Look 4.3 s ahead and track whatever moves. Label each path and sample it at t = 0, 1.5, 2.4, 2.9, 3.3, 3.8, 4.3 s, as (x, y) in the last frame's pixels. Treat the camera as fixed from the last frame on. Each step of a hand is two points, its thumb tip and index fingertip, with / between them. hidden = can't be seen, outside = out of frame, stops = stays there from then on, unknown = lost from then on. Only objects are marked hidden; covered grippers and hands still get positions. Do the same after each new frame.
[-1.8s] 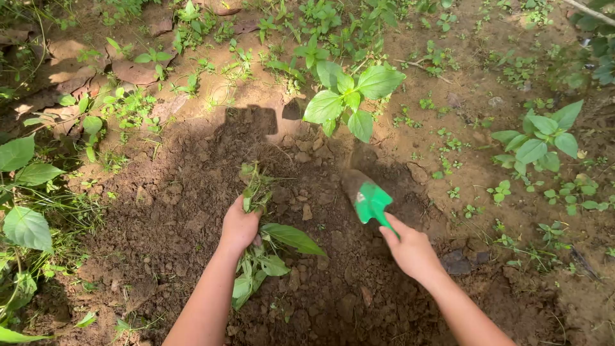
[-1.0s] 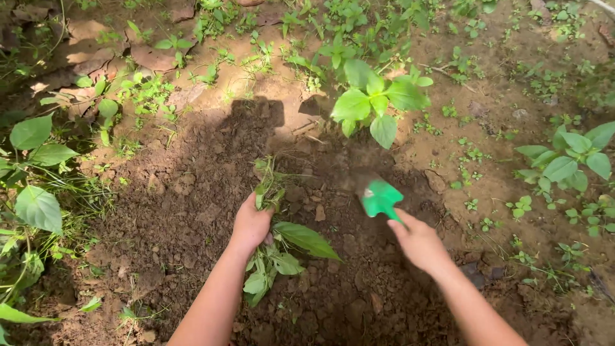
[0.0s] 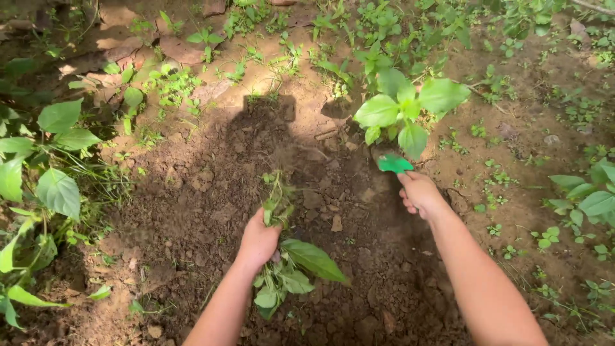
green hand trowel: (392, 162) (406, 176) (439, 179) (438, 167) (439, 165) (438, 168) (437, 171)
bunch of leafy weeds: (279, 240) (280, 243) (308, 213) (352, 139) (373, 121) (383, 155) (327, 179)
broad-leaved weed plant: (407, 108) (407, 108) (407, 108) (407, 108) (463, 61) (476, 100) hidden
left hand: (280, 225)/(277, 204) (283, 226)/(282, 208) (310, 217)/(307, 203) (362, 137)/(344, 124) (379, 127)/(382, 104) (376, 153)/(377, 150) (320, 188)/(329, 178)
right hand: (400, 176)/(395, 176) (415, 201)/(414, 191) (461, 193)/(460, 195) (453, 196)/(451, 193) (455, 197)/(455, 187) (451, 198)/(447, 197) (446, 199)/(443, 197)

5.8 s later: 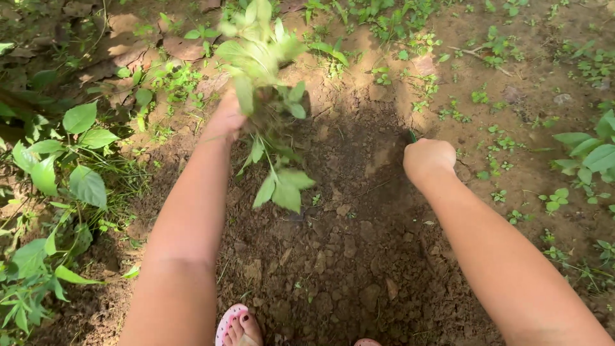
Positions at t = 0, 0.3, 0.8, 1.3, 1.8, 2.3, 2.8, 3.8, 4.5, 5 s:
green hand trowel: (411, 136) (403, 139) (399, 141) (405, 144) (409, 142) (387, 158) (365, 159) (374, 164) (380, 125) (339, 140)
bunch of leafy weeds: (261, 104) (296, 153) (293, 166) (293, 154) (254, 136) (258, 148) (280, 159) (265, 156) (251, 162) (238, 194)
left hand: (257, 84)/(265, 87) (291, 169)/(290, 151) (271, 178)/(271, 163) (287, 168)/(281, 157) (255, 139)/(258, 134) (264, 167)/(254, 156) (267, 171)/(266, 165) (260, 168)/(260, 165) (257, 174)/(258, 172) (245, 206)/(241, 196)
right hand: (420, 163)/(419, 162) (415, 168)/(413, 168) (413, 167)/(412, 165) (413, 171)/(412, 169) (418, 171)/(416, 169) (410, 173)/(411, 170) (385, 182)/(386, 184) (394, 184)/(395, 180) (398, 149)/(397, 141) (351, 160)/(354, 142)

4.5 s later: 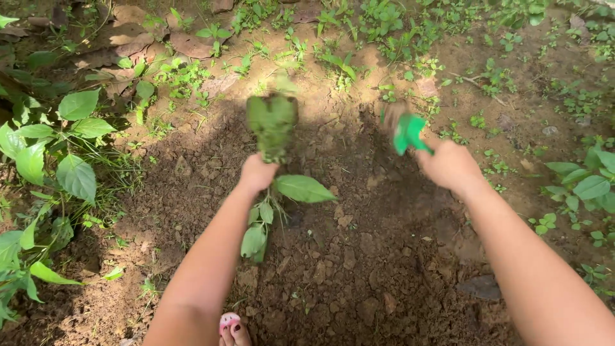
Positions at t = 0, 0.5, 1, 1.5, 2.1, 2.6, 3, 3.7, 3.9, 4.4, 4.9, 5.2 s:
green hand trowel: (407, 132) (361, 143) (331, 161) (351, 167) (504, 124) (484, 185) (438, 187) (435, 187) (510, 225) (468, 185) (515, 199) (489, 235)
bunch of leafy weeds: (271, 154) (258, 182) (254, 171) (235, 122) (317, 142) (388, 147) (379, 147) (378, 155) (382, 151) (378, 153) stops
left hand: (276, 165)/(276, 164) (263, 195)/(260, 184) (263, 177)/(264, 175) (247, 126)/(248, 112) (323, 151)/(320, 142) (381, 168)/(381, 156) (386, 163)/(382, 152) (382, 176)/(381, 164) (384, 174)/(385, 164) stops
right hand: (423, 157)/(421, 149) (370, 164)/(375, 147) (349, 182)/(343, 164) (372, 188)/(368, 172) (527, 164)/(524, 147) (491, 213)/(486, 204) (444, 220)/(452, 201) (443, 222)/(454, 201) (495, 257)/(512, 238) (467, 218)/(478, 201) (509, 220)/(514, 210) (475, 272)/(491, 254)

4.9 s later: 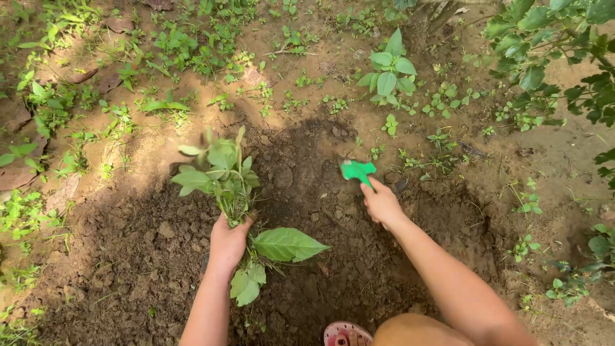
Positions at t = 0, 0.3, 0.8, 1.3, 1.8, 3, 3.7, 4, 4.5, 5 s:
green hand trowel: (357, 170) (358, 208) (357, 189) (379, 159) (376, 167) (311, 136) (290, 124) (290, 175) (286, 134) (319, 132)
bunch of leafy weeds: (235, 207) (238, 207) (241, 205) (231, 212) (226, 229) (235, 241) (218, 257) stops
left hand: (250, 215)/(249, 206) (252, 218)/(251, 209) (254, 217)/(253, 209) (247, 221)/(248, 214) (244, 238)/(243, 229) (252, 255)/(249, 244) (238, 267)/(234, 258) (238, 267)/(234, 257) (240, 264)/(237, 255) (236, 266)/(233, 258)
right hand: (363, 187)/(362, 177) (368, 241)/(368, 219) (365, 216)/(368, 196) (384, 179)/(389, 167) (386, 194)/(387, 179) (318, 153)/(319, 143) (290, 136)/(294, 134) (309, 199)/(303, 178) (287, 152)/(290, 144) (321, 160)/(318, 147)

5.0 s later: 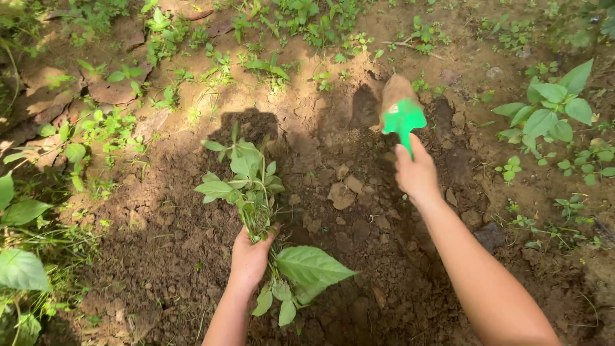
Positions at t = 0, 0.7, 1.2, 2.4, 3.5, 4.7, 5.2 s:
green hand trowel: (403, 116) (336, 203) (326, 155) (403, 167) (401, 155) hidden (390, 159)
bunch of leafy weeds: (258, 216) (240, 222) (231, 230) (188, 196) (258, 131) (358, 178) (305, 178)
left hand: (273, 230)/(273, 221) (257, 229)/(255, 219) (251, 236)/(248, 226) (197, 198)/(195, 193) (275, 124)/(269, 115) (347, 207)/(345, 191) (311, 190)/(307, 183)
right hand: (394, 150)/(396, 133) (356, 226)/(349, 205) (345, 176)/(338, 156) (432, 179)/(420, 172) (429, 174)/(427, 178) (408, 170)/(406, 174) (415, 176)/(410, 178)

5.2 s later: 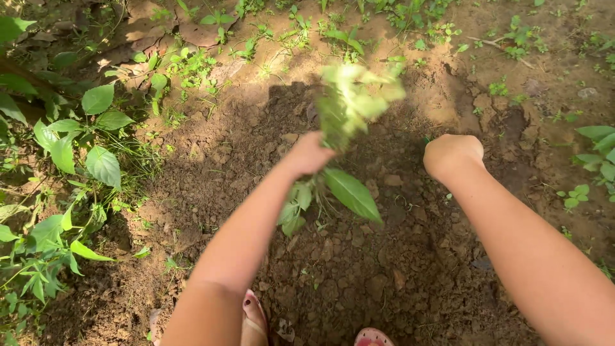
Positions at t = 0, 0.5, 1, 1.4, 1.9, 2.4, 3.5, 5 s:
green hand trowel: (426, 142) (359, 152) (336, 124) (363, 136) (394, 159) hidden hidden (399, 154)
bunch of leafy weeds: (334, 139) (243, 139) (222, 149) (270, 175) (299, 128) (349, 127) (340, 106) (310, 134)
left hand: (336, 151)/(336, 145) (256, 145)/(254, 138) (238, 155)/(235, 149) (270, 190)/(269, 179) (306, 137)/(297, 130) (336, 144)/(338, 136) (344, 105)/(346, 108) (303, 161)/(293, 147)
right hand: (445, 165)/(441, 166) (381, 179)/(385, 165) (351, 170)/(353, 146) (376, 165)/(381, 143) (417, 186)/(420, 187) (420, 185)/(421, 184) (423, 172)/(423, 175) (419, 181)/(419, 182)

